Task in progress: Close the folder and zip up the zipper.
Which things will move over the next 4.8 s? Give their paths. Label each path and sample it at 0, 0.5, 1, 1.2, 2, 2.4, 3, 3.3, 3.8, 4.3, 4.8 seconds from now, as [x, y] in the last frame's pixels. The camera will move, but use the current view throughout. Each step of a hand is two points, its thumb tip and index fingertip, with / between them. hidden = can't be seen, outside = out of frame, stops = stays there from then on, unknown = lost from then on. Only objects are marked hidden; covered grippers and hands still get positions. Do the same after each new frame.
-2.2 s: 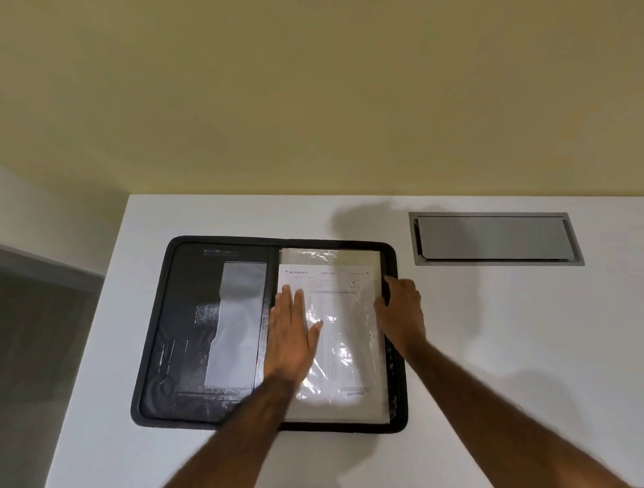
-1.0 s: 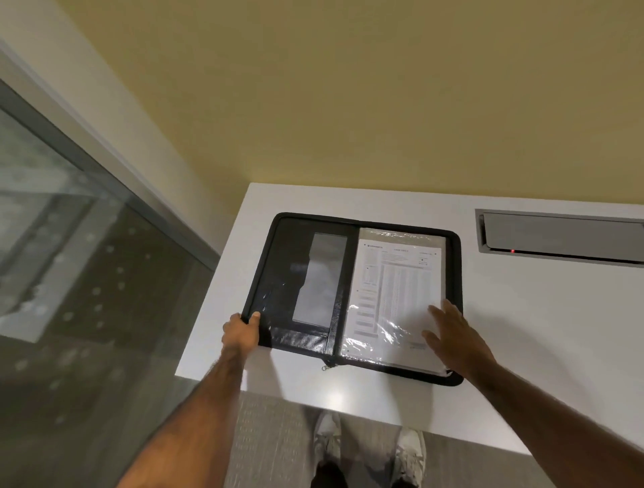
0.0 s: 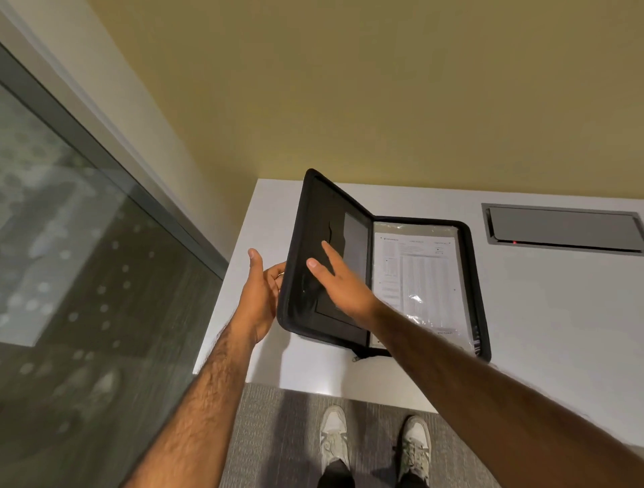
black zippered portfolio folder with blue stripe: [377, 277] [417, 278] [438, 277] [437, 278] [430, 285] [432, 284] [431, 284] [430, 285] stops
left hand: [260, 250]/[301, 265] [347, 241]/[378, 247] [458, 283]/[442, 275] [472, 304]/[451, 290] [371, 346]/[383, 333] [363, 358]/[370, 351] [368, 361]/[373, 364] [364, 357]/[365, 365] [361, 351]/[362, 358] [362, 351]/[361, 353] [354, 342]/[359, 343]
right hand: [310, 259]/[324, 239] [366, 246]/[374, 232] [460, 268]/[454, 260] [479, 281]/[472, 277] [481, 319]/[481, 310] [411, 351]/[410, 361] [370, 360]/[378, 374] [375, 359]/[378, 364] [400, 359]/[409, 356] [464, 363]/[468, 369] [495, 359]/[499, 370]

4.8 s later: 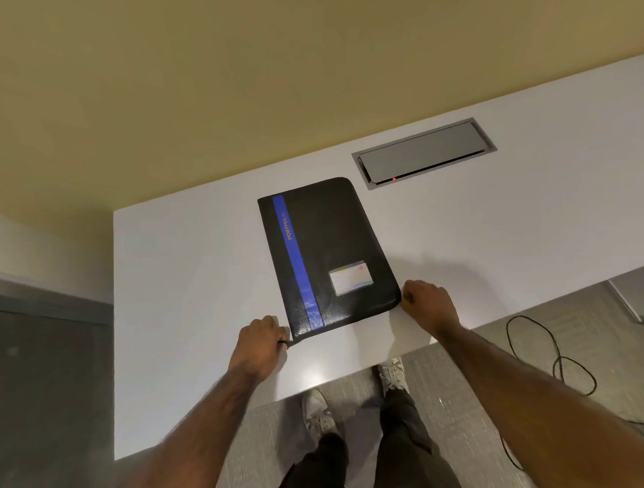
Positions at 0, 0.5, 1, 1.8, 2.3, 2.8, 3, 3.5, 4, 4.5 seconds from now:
black zippered portfolio folder with blue stripe: [327, 256] [331, 248] [333, 249] [338, 247] [338, 246] [339, 250] [337, 248] [330, 252] [335, 264] [334, 261]
left hand: [275, 341]/[282, 339] [356, 263]/[376, 237] [372, 239]/[375, 236] [380, 232]/[381, 230] [377, 222]/[374, 215] [366, 201]/[370, 188] [355, 181]/[358, 170] [331, 174]/[317, 167] [297, 185]/[277, 186] [254, 205]/[244, 211]
right hand: [402, 295]/[408, 302] [401, 283]/[403, 287] [406, 280]/[405, 281] [387, 221]/[386, 222] [377, 245]/[382, 245] [379, 245]/[378, 249] [379, 245]/[377, 249] [377, 240]/[377, 243] [377, 241]/[379, 247] [381, 244]/[384, 245]

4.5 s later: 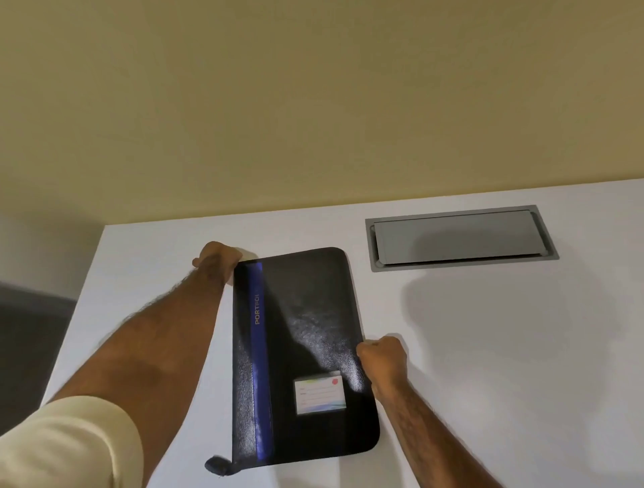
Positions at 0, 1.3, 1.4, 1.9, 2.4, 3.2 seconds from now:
black zippered portfolio folder with blue stripe: [302, 354] [298, 344] [300, 331] [309, 293] [313, 289] [311, 287]
left hand: [236, 256]/[225, 259] [238, 346]/[247, 353] [239, 336]/[248, 344] [248, 303]/[257, 300] [251, 300]/[257, 297] [270, 305]/[258, 292]
right hand: [362, 354]/[364, 358] [362, 363]/[355, 364] [364, 353]/[357, 354] [370, 303]/[368, 304] [371, 293]/[369, 294] [368, 292]/[362, 292]

